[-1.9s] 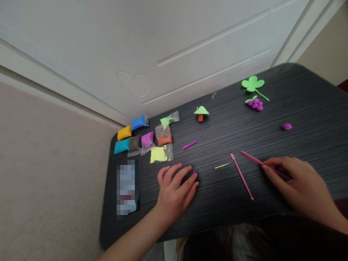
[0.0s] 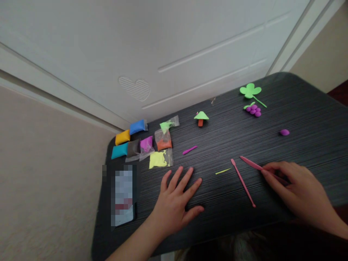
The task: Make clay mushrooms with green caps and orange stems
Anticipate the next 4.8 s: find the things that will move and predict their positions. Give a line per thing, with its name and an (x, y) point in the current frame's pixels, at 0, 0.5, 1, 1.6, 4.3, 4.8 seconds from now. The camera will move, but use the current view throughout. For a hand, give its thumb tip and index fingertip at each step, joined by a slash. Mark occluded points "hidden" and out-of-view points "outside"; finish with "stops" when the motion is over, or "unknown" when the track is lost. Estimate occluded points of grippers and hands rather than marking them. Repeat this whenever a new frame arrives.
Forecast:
pink plastic clay knife: (260, 168) (261, 168) (260, 167) (259, 168) (294, 165) (302, 167)
left hand: (197, 203)/(199, 178) (198, 207)/(200, 178) (199, 207)/(199, 178) (193, 201)/(191, 176) (107, 233)/(114, 205) (116, 232)/(121, 212)
right hand: (264, 176)/(265, 171) (264, 176)/(265, 171) (264, 176)/(265, 171) (265, 175)/(265, 170) (319, 186)/(287, 164) (314, 187)/(297, 168)

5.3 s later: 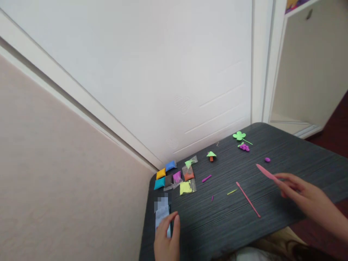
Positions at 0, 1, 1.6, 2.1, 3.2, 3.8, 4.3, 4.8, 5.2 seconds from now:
pink plastic clay knife: (271, 176) (254, 181) (255, 186) (231, 206) (228, 209) (230, 208) (229, 208) (230, 208) (239, 202)
left hand: (179, 220)/(178, 217) (210, 209)/(210, 205) (217, 201)/(217, 199) (221, 204)/(222, 203) (223, 206)/(224, 204) (223, 204)/(224, 204) (223, 204)/(223, 204) (218, 205)/(219, 205) (217, 204)/(218, 203)
right hand: (284, 183)/(279, 174) (263, 189)/(259, 187) (263, 190)/(258, 188) (242, 212)/(235, 207) (239, 219)/(229, 208) (237, 217)/(230, 206) (237, 217)/(229, 207) (240, 217)/(231, 206) (249, 209)/(238, 197)

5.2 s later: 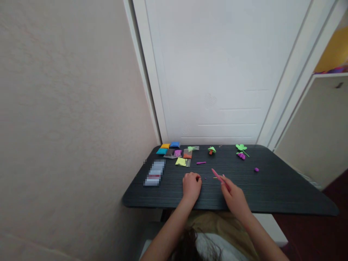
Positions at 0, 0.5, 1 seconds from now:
pink plastic clay knife: (219, 177) (244, 176) (244, 176)
right hand: (224, 182)/(219, 175) (247, 181)/(244, 176) (246, 181)/(245, 177)

